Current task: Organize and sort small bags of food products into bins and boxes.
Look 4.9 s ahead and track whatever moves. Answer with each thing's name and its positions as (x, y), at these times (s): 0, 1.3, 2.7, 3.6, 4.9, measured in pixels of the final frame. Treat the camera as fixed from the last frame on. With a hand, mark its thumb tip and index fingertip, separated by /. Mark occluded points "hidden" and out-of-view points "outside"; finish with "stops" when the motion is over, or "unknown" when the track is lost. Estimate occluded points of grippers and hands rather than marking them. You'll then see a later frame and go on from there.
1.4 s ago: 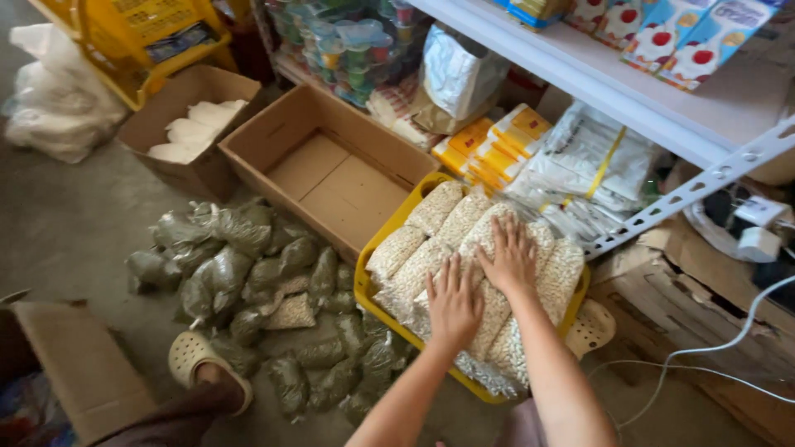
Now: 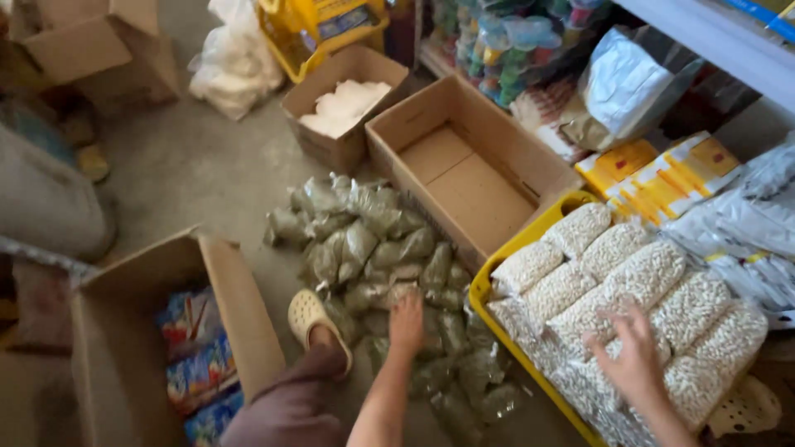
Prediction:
clear bag of white beans: (405, 296) (532, 384) (538, 406) (531, 409) (535, 417)
left hand: (418, 314)/(419, 293) (506, 401)/(515, 382) (540, 388)/(532, 382) (536, 390)/(529, 376) (540, 402)/(531, 392)
right hand: (586, 338)/(602, 313) (534, 341)/(499, 344) (559, 345)/(547, 341) (567, 344)/(544, 341) (553, 343)/(536, 333)

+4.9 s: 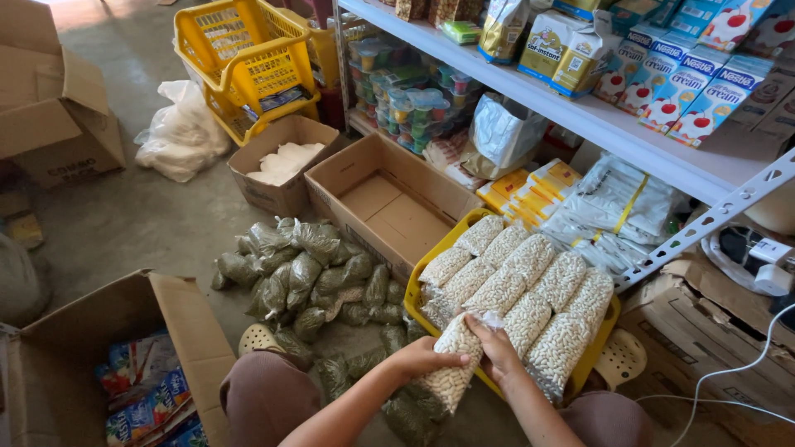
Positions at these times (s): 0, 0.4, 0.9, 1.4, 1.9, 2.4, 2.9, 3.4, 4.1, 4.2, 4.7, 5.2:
clear bag of white beans: (455, 360) (446, 355) (455, 351) (459, 335) (449, 334) (471, 341) (466, 336) (454, 357) (474, 289) (475, 278) (473, 269) (468, 278)
left hand: (463, 359)/(461, 361) (455, 356)/(449, 350) (457, 352)/(455, 354) (449, 338)/(455, 335) (444, 331)/(447, 314) (455, 373)/(481, 340) (459, 348)/(447, 314) (458, 359)/(456, 360) (464, 302)/(459, 296) (460, 288)/(453, 284) (469, 290)/(450, 278) (357, 327)/(354, 327)
right hand: (469, 316)/(458, 313) (460, 322)/(450, 322) (466, 320)/(459, 319) (483, 307)/(472, 307) (477, 311)/(470, 308) (479, 313)/(461, 319) (485, 313)/(471, 310) (467, 326)/(453, 330) (492, 271)/(493, 263) (493, 261)/(499, 249) (472, 271)/(480, 251) (460, 286)/(472, 262)

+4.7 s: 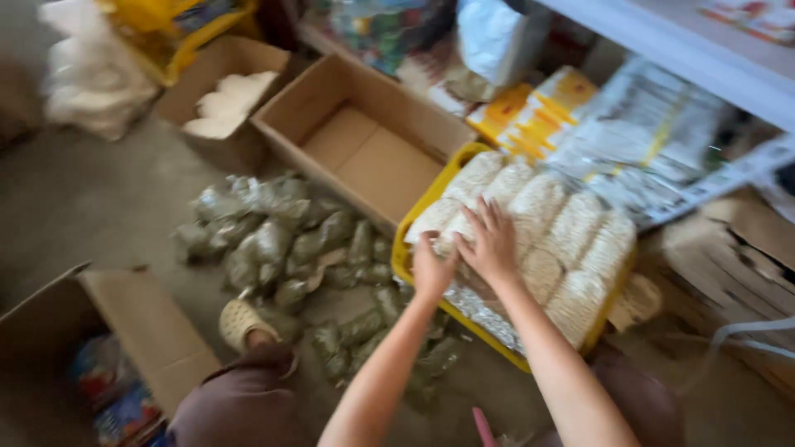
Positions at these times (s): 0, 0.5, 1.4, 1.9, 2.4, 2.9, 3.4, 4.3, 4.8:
clear bag of white beans: (317, 277) (317, 277) (353, 293) (463, 329) (450, 354) (451, 350) (457, 351) (448, 342) (460, 343)
left hand: (457, 249)/(434, 236) (340, 289)/(336, 288) (337, 294)/(345, 286) (432, 336)/(447, 303) (442, 362)/(441, 342) (448, 364)/(433, 330) (459, 363)/(455, 345) (429, 376)/(448, 352) (449, 376)/(418, 319)
right hand: (459, 231)/(467, 207) (446, 250)/(458, 218) (445, 253)/(458, 220) (504, 288)/(475, 279) (470, 321)/(467, 306) (453, 339)/(455, 308) (471, 314)/(466, 305) (459, 316)/(441, 317) (483, 305)/(467, 297)

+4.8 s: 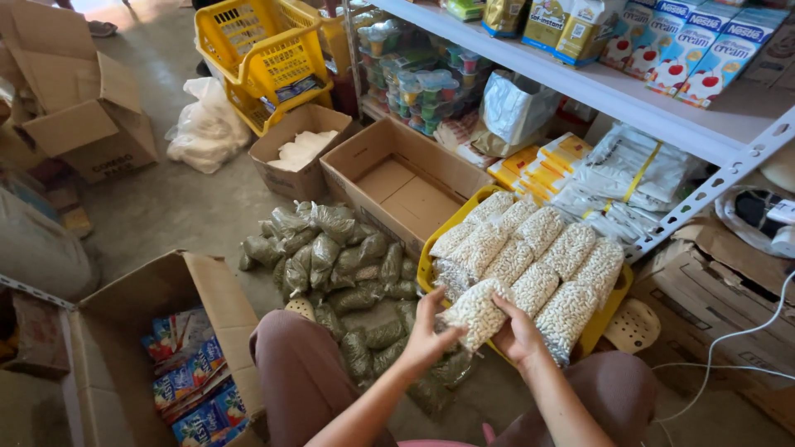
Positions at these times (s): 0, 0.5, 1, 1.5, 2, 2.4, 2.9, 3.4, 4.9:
clear bag of white beans: (475, 315) (466, 316) (461, 319) (463, 312) (513, 226) (514, 220) (509, 222) (518, 219) (518, 219)
left hand: (463, 329)/(443, 287) (458, 323)/(456, 315) (455, 331)/(450, 313) (451, 317)/(448, 311) (497, 234)/(499, 218) (507, 239)/(499, 216) (511, 246)/(490, 216) (509, 263)/(498, 231) (433, 391)/(426, 393)
right hand: (496, 295)/(484, 291) (489, 298)/(478, 295) (493, 296)/(479, 299) (492, 286)/(486, 288) (532, 205)/(534, 201) (510, 226)/(520, 206) (506, 229)/(522, 207) (501, 236)/(503, 217) (446, 381)/(430, 347)

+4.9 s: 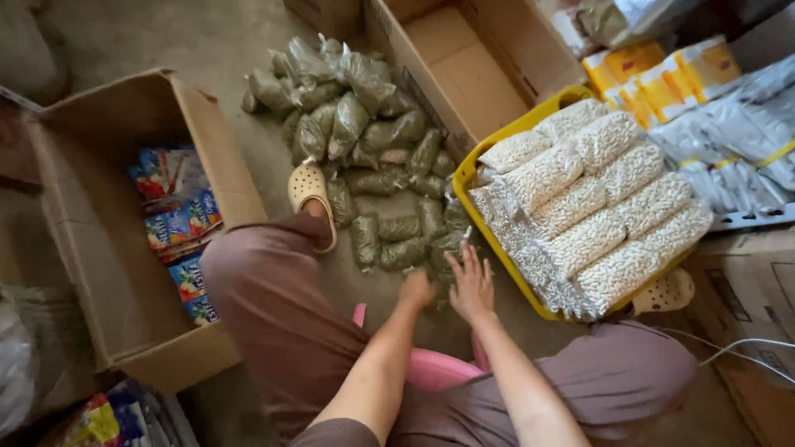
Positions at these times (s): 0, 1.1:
left hand: (434, 283)/(426, 281) (407, 167)/(407, 171)
right hand: (455, 286)/(448, 251) (434, 277)/(435, 264)

